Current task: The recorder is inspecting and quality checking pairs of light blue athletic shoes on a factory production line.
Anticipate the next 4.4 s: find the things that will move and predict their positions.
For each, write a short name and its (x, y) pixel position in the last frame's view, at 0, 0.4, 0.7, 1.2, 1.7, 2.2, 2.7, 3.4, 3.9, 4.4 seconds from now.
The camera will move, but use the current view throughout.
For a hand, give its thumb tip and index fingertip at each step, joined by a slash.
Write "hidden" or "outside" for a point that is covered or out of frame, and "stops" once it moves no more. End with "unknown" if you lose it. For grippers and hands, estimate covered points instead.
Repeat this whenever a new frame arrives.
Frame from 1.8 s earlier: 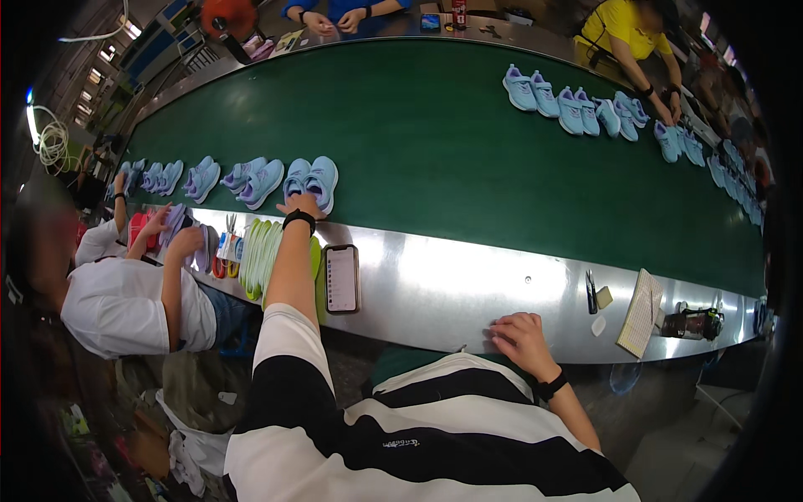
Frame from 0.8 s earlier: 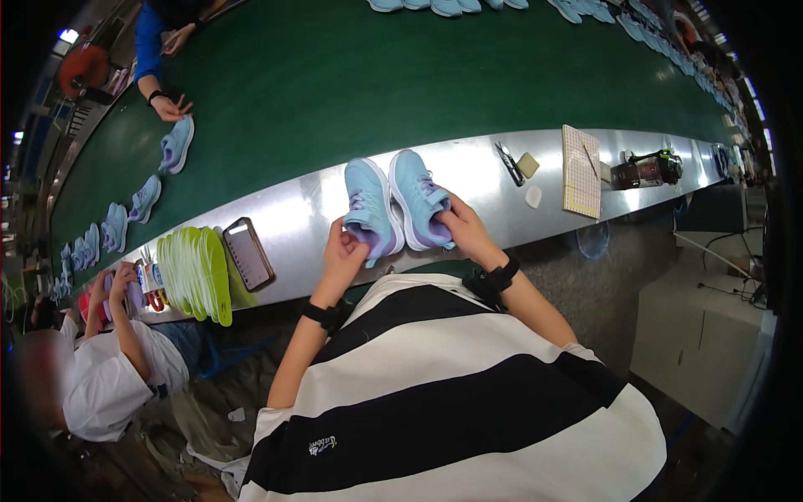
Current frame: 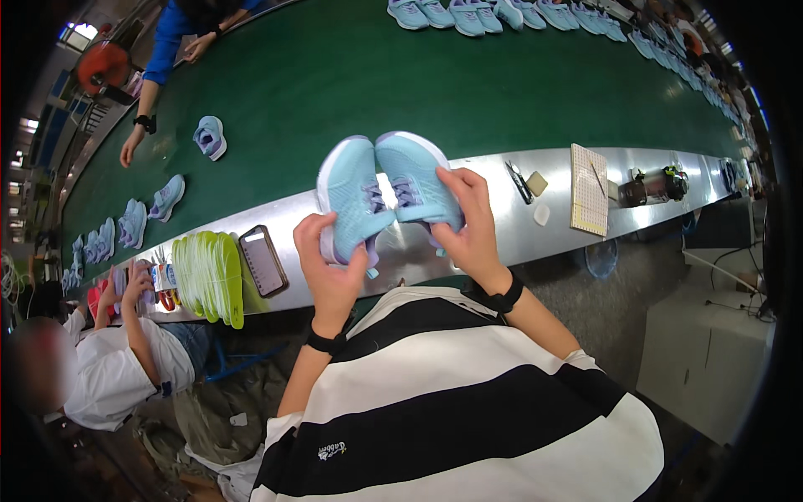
light blue sneaker (first pair, left shoe): (351, 198) (355, 205) (375, 225) (370, 202) (393, 0) stops
light blue sneaker (first pair, right shoe): (419, 186) (399, 192) (413, 221) (397, 237) (423, 9) stops
left hand: (358, 246)/(331, 215) (342, 214)/(330, 204) (360, 242)/(357, 231) (336, 245)/(348, 243) (342, 247)/(349, 243) (275, 389)/(267, 362) outside (173, 493)/outside (158, 468)/outside (159, 443)/(180, 482)
right hand: (437, 222)/(439, 174) (410, 191)/(420, 172) (419, 239)/(429, 204) (396, 226)/(397, 219) outside (419, 235)/(421, 212) (431, 245)/(432, 225) (422, 237)/(424, 218) (417, 236)/(420, 218) (411, 235)/(414, 217)

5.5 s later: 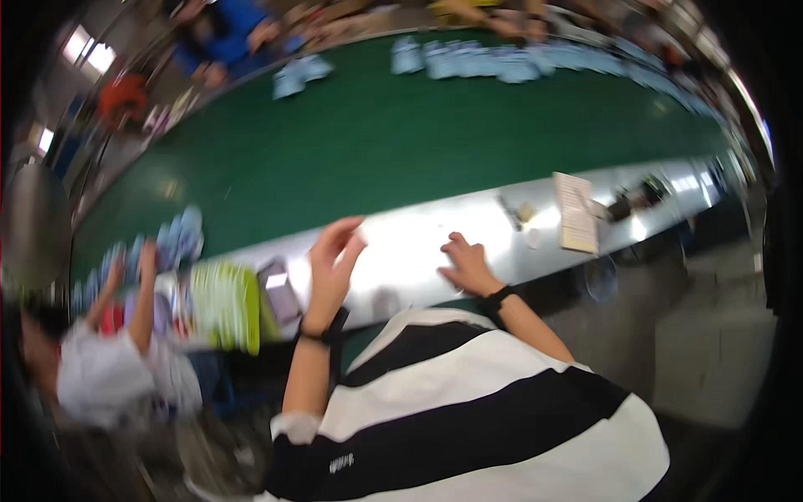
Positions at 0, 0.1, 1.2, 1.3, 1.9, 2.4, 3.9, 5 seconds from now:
left hand: (352, 271)/(348, 253) (360, 256)/(356, 247) (327, 244)/(320, 239) (345, 253)/(337, 247) (372, 278)/(362, 269) (371, 275)/(360, 266) stops
right hand: (437, 281)/(438, 260) (442, 274)/(444, 253) (438, 277)/(439, 242) stops

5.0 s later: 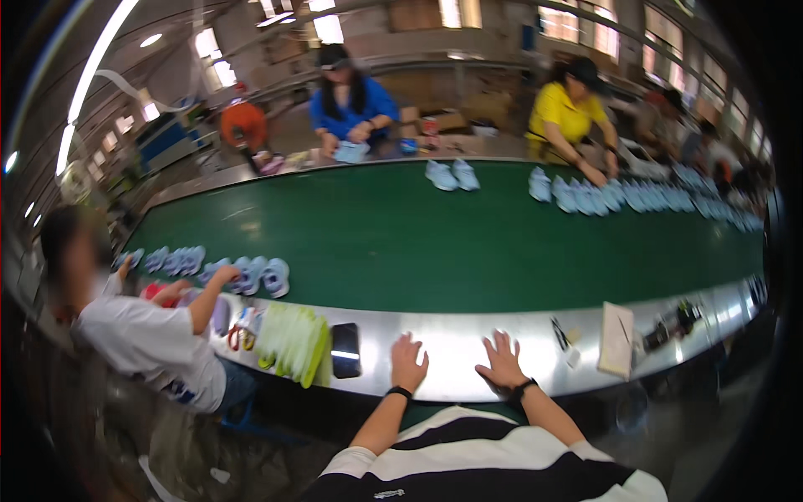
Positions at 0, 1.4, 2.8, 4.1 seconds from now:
light blue sneaker (second pair, left shoe): (251, 275) (251, 275) (446, 322) (454, 323)
light blue sneaker (second pair, right shoe): (276, 276) (276, 276) (469, 315) (483, 324)
left hand: (424, 354)/(419, 344) (341, 285)/(335, 281) (447, 378)/(445, 361) (437, 364)/(416, 334)

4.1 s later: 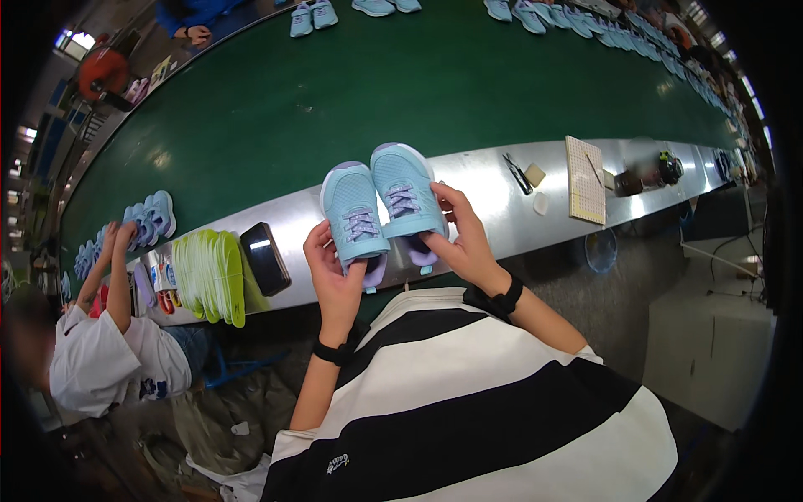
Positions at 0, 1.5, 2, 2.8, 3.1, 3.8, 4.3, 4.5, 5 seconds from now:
light blue sneaker (second pair, left shoe): (355, 220) (386, 348) (391, 355) (392, 356) (392, 357) (394, 361) (399, 370) (393, 373) (386, 373)
light blue sneaker (second pair, right shoe): (409, 201) (403, 234) stops
small white eraser pad: (541, 203) (412, 300) (414, 315) (397, 307) (393, 309) (426, 322) (440, 306) (392, 307) (411, 330)
left hand: (365, 253)/(326, 220) (419, 346)/(387, 275) (409, 352)/(384, 290) (414, 352)/(389, 292) (411, 349)/(384, 290) (412, 352)/(385, 299) (423, 357)/(380, 307) (428, 353)/(381, 307) (419, 351)/(373, 309)
right hand: (428, 236)/(434, 187) (418, 313)/(434, 309) (424, 319)/(445, 322) (403, 310)/(429, 313) (402, 313)/(428, 315) (424, 323)/(445, 322) (427, 312)/(432, 298) (391, 316)/(415, 316) (404, 330)/(425, 331)

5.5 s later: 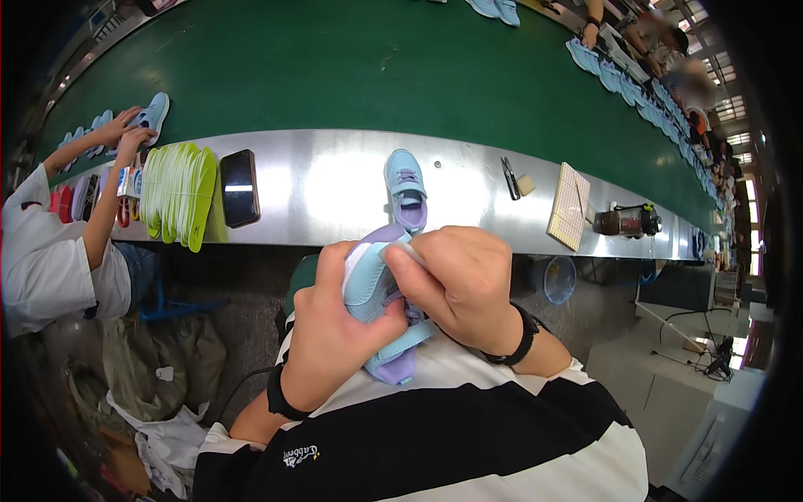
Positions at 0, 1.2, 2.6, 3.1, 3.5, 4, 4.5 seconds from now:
light blue sneaker (second pair, left shoe): (379, 295) (377, 295) (376, 287) (358, 257) (362, 180) (371, 180) (380, 182)
small white eraser pad: (401, 250) (410, 237) (437, 181) (457, 211) (466, 197) stops
black thread snips: (511, 178) (511, 178) (511, 178) (511, 178) (511, 178) (511, 178) (497, 164)
left hand: (400, 297)/(362, 245) (403, 303)/(369, 249) (375, 295)/(353, 236) (349, 269)/(330, 220) (344, 194)/(328, 167) (347, 220)/(343, 193) (401, 169)/(401, 165)
right hand: (389, 255)/(410, 260) (390, 243)/(427, 261) (407, 188)/(426, 203) (450, 220)/(467, 227) (458, 196)/(471, 187) (445, 191)/(449, 186) (487, 164)/(494, 164)

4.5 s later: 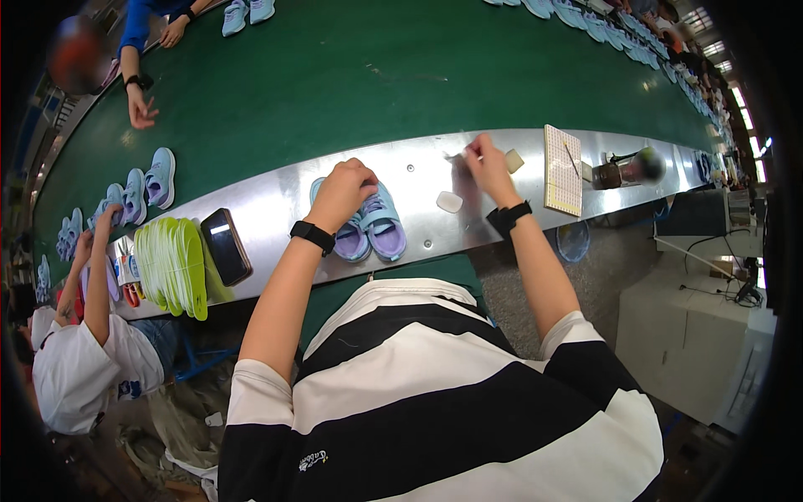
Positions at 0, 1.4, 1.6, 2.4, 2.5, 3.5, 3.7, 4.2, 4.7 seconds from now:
light blue sneaker (second pair, left shoe): (345, 232) (345, 232) (345, 232) (316, 203) (309, 204) (337, 215) (346, 211) (376, 178) outside
light blue sneaker (second pair, right shoe): (383, 222) (383, 222) (383, 222) (376, 189) (379, 187) (373, 203) (382, 205) (379, 223) outside
black thread snips: (472, 153) (440, 166) (478, 166) (492, 170) stops
left hand: (373, 187)/(372, 181) (337, 177)/(335, 179) (323, 224)/(306, 220) (295, 230)/(308, 208) (295, 235)/(295, 206) (316, 227)/(315, 219) (317, 236)/(327, 228) (305, 255)/(311, 248) (305, 259)/(310, 253)
right hand: (465, 151)/(472, 149) (427, 173)/(432, 169) (474, 165)/(486, 155) (392, 212)/(378, 185) (395, 211)/(386, 178) (384, 227)/(397, 193) (390, 235)/(380, 208) (389, 214)/(389, 198) outside

